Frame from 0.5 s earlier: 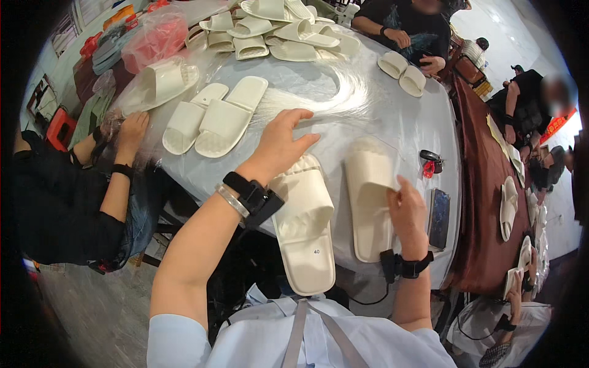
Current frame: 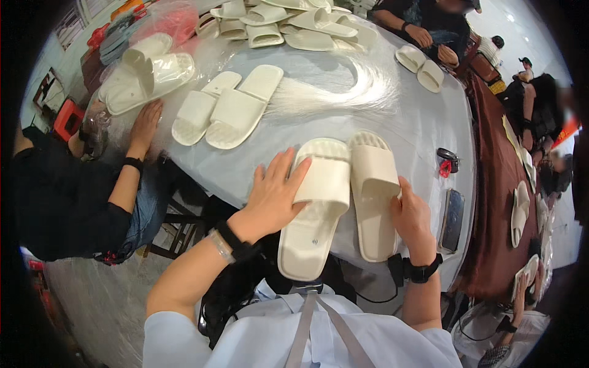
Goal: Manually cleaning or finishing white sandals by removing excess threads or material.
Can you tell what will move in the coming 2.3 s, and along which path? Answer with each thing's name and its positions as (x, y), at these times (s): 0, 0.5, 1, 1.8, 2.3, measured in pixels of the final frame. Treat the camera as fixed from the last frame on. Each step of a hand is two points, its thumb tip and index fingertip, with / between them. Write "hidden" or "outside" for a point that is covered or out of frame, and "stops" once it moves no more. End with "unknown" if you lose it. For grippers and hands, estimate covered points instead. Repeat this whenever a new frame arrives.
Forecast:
white slide sandal with size sticker: (316, 205) (322, 191) stops
left hand: (306, 203)/(309, 160) (263, 157)/(254, 145) (257, 144)/(248, 144) (328, 235)/(327, 226) (306, 159)/(309, 149)
right hand: (398, 201)/(403, 179) (391, 208)/(402, 185) (353, 234)/(354, 214) (346, 239)/(346, 221) (329, 223)/(326, 213)

